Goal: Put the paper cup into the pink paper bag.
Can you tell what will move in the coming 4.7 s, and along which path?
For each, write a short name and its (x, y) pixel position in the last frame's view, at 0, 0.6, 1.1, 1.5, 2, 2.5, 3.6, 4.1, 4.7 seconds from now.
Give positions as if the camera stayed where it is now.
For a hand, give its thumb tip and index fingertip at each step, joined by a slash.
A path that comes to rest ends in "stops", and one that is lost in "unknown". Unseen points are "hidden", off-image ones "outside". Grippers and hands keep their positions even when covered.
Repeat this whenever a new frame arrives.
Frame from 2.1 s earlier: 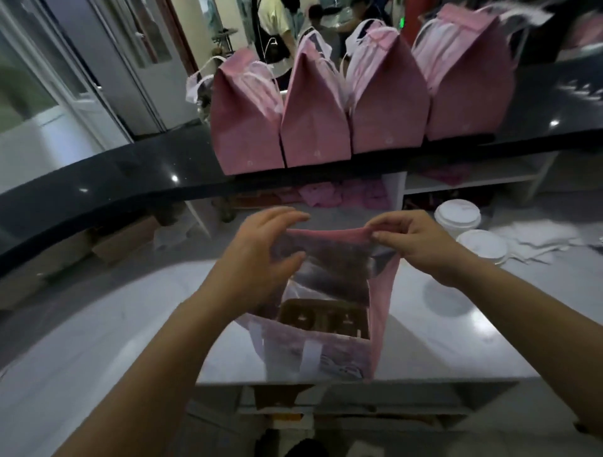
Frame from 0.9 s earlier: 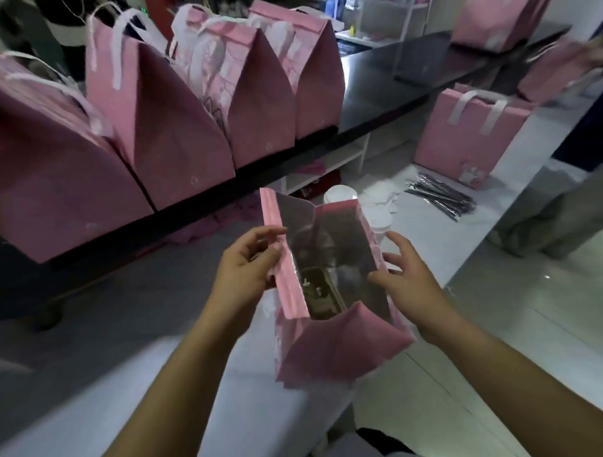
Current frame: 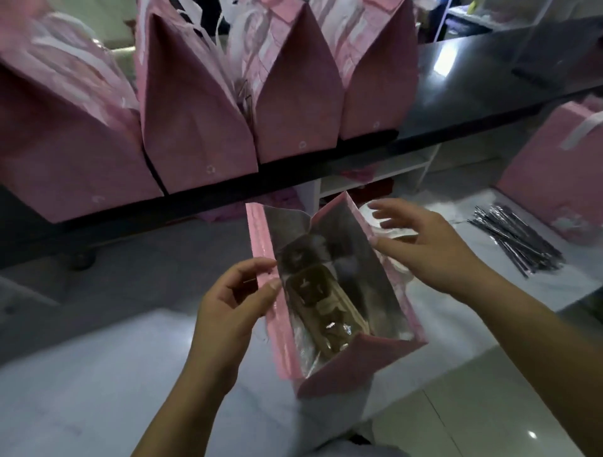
pink cat-print bag with foil lining: (332, 302) (343, 287) (335, 288) (343, 284) (340, 283) (345, 285) (311, 301) (314, 299) (337, 294)
white lidded paper cup: (374, 215) (374, 215) (374, 215) (374, 215) (374, 215) (371, 220) (311, 279) (310, 290) (319, 283)
brown cardboard cup tray: (326, 310) (318, 314) (322, 310) (320, 317) (323, 326) stops
left hand: (273, 281)/(276, 266) (281, 285)/(286, 256) (277, 288)/(279, 258) (288, 280)/(286, 250) (287, 281)/(277, 254) (281, 272)/(277, 232) (257, 301)/(254, 235) (263, 301)/(267, 243) (276, 290)/(275, 243)
right hand: (369, 236)/(365, 206) (353, 318)/(346, 312) (363, 330)/(366, 327) (342, 323)/(338, 316) (358, 178)/(356, 181) (364, 231)/(365, 197) (320, 284)/(291, 257) (318, 290)/(293, 269) (325, 283)/(291, 259)

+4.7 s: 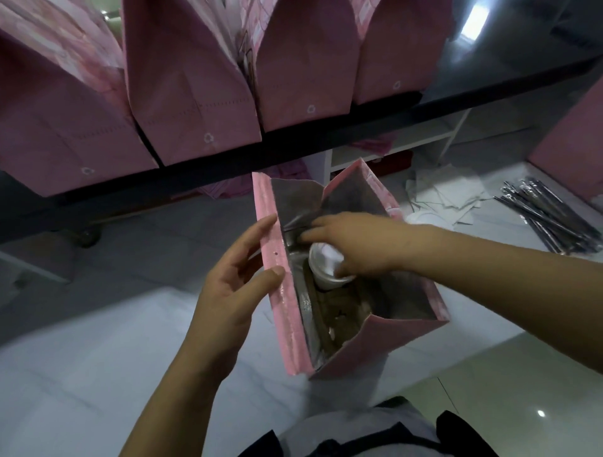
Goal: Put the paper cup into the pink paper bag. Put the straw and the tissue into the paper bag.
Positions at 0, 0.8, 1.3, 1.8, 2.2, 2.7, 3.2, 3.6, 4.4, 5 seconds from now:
white lidded paper cup: (429, 221) (451, 187) (348, 271) (346, 323) (344, 331) (343, 328) (349, 313) (349, 313) (349, 313) hidden
left hand: (277, 272)/(277, 219) (321, 301)/(338, 257) (347, 347)/(316, 250) (351, 425)/(299, 262) (350, 396)/(298, 260) (339, 390)/(292, 268) (327, 371)/(296, 250) (483, 436)/(467, 249) (555, 361)/(526, 285) (473, 192)/(442, 181)
right hand: (334, 264)/(298, 238) (431, 211)/(448, 156) (378, 309)/(327, 245) (367, 343)/(319, 301) (367, 344)/(326, 313) (365, 347)/(324, 311) (348, 295)/(329, 265) (569, 403)/outside outside outside

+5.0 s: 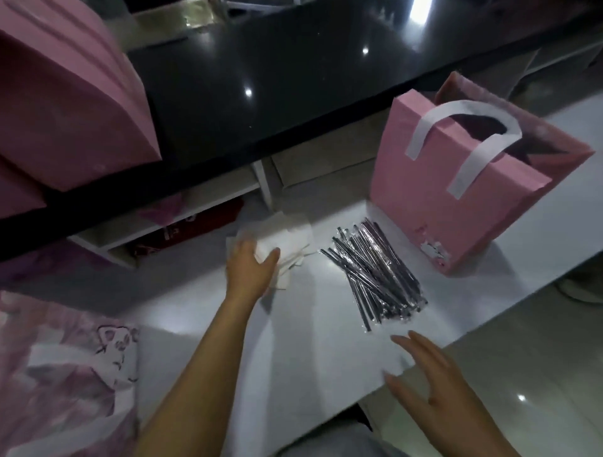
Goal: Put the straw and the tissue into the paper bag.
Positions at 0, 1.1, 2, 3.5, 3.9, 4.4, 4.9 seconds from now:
white tissue: (264, 254) (358, 265) (350, 266) (355, 242) (350, 254) (375, 270) (411, 262)
left hand: (279, 253)/(255, 239) (336, 272)/(331, 268) (316, 256)/(320, 253) (338, 246)/(317, 246) (343, 270)/(337, 261) (360, 284)/(359, 273) (360, 287)/(364, 269)
right hand: (384, 383)/(387, 340) (356, 250)/(344, 235) (364, 251)/(361, 238) (377, 230)/(340, 235) (369, 245)/(362, 241) (386, 256)/(380, 246) (421, 255)/(419, 249)

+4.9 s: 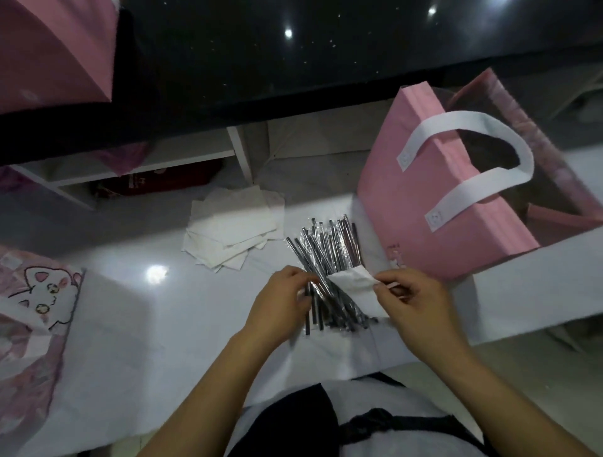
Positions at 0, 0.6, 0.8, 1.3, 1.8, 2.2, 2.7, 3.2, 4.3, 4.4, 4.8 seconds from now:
white tissue: (359, 289) (392, 316) (388, 317) (377, 307) (384, 307) (354, 296) (350, 296) (358, 295) (368, 283) stops
pair of wrapped black straws: hidden (322, 292) (322, 291) (318, 292) (306, 294) (317, 309) (339, 310) (345, 306) (356, 293) (355, 289) (351, 289)
left hand: (310, 293)/(320, 275) (320, 292)/(326, 284) (320, 289)/(326, 282) (307, 283)/(319, 278) (291, 285)/(296, 282) (328, 311)/(308, 296) (351, 309)/(335, 305) (341, 304)/(342, 287) (355, 297)/(351, 264) (351, 294)/(346, 258) (347, 305)/(344, 271)
right hand: (374, 284)/(370, 279) (407, 315)/(407, 305) (403, 315)/(401, 305) (393, 298)/(392, 296) (394, 297)/(394, 292) (369, 294)/(366, 289) (349, 290)/(340, 283) (355, 288)/(344, 277) (355, 273)/(352, 256) (355, 268)/(354, 253) (359, 274)/(355, 260)

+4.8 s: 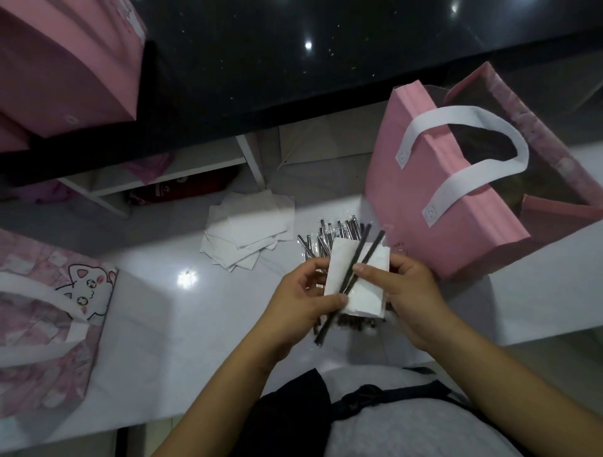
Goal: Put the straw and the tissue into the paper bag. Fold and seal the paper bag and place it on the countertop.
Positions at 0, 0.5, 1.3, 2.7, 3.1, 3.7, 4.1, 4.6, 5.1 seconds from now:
pink cat-print bag with foil lining: (49, 320) (49, 320) (49, 320) outside outside outside (64, 297) (16, 332) outside
white tissue: (357, 278) (347, 287) (280, 357) outside outside outside outside hidden hidden
pair of wrapped black straws: (349, 284) (338, 278) (271, 356) (0, 325) (5, 321) (21, 298) (21, 298) hidden hidden
left hand: (346, 299)/(343, 267) (333, 299)/(351, 280) (271, 387)/(244, 366) outside outside outside outside outside outside
right hand: (355, 269)/(353, 256) (369, 276)/(357, 275) (265, 367)/(258, 360) outside outside (13, 265)/(34, 273) (42, 253)/(55, 272) (11, 331)/(25, 339) outside

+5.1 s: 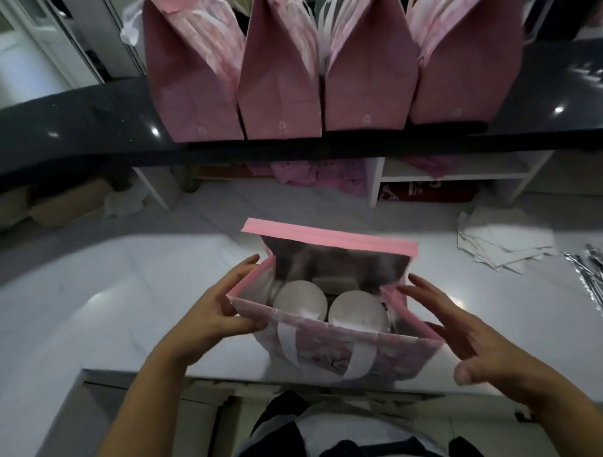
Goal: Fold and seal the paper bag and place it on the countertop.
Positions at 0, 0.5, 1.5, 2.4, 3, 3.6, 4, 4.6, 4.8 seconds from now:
pink cat-print bag with foil lining: (337, 303) (336, 284) (361, 277) (366, 303) (360, 288) (360, 291) stops
left hand: (269, 322)/(269, 263) (274, 273)/(284, 246) (297, 220)/(301, 214) (295, 238)/(315, 236) (291, 246)/(305, 242) (313, 256)/(327, 244) (346, 257)/(352, 251) (325, 263)/(334, 255) (309, 260)/(322, 251)
right hand: (451, 381)/(397, 287) (406, 299)/(396, 256) (430, 223)/(420, 213) (435, 236)/(419, 226) (438, 253)/(426, 247) (424, 269)/(409, 252) (374, 257)/(371, 247) (401, 271)/(399, 268) (424, 270)/(418, 265)

